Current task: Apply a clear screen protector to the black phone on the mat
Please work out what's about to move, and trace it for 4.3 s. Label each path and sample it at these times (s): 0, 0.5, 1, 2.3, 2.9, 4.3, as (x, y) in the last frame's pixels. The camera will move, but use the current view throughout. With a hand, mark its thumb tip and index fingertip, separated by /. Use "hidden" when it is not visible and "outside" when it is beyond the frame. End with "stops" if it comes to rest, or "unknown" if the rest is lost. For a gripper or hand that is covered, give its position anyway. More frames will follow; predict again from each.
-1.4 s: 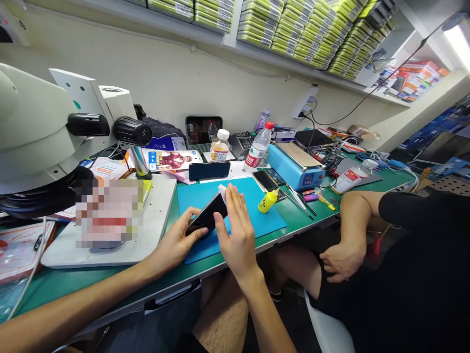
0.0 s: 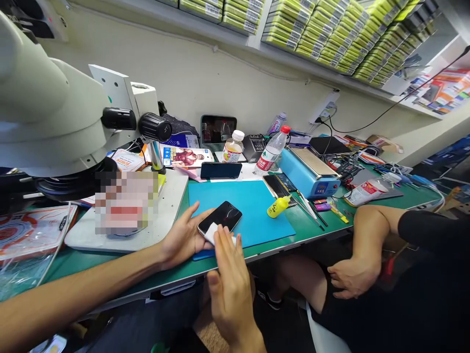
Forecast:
small white cleaning wipe: (213, 233) (204, 227) (216, 227) (226, 207) (219, 220) (245, 209)
left hand: (203, 201)/(226, 209) (203, 203)/(222, 204) (210, 208)/(223, 201) (217, 229)/(224, 204) (216, 213)/(228, 215) (214, 246)/(216, 224)
right hand: (210, 266)/(217, 230) (189, 262)/(202, 229) (215, 254)/(218, 226) (223, 223)/(226, 202) (224, 235)/(221, 210) (232, 233)/(239, 209)

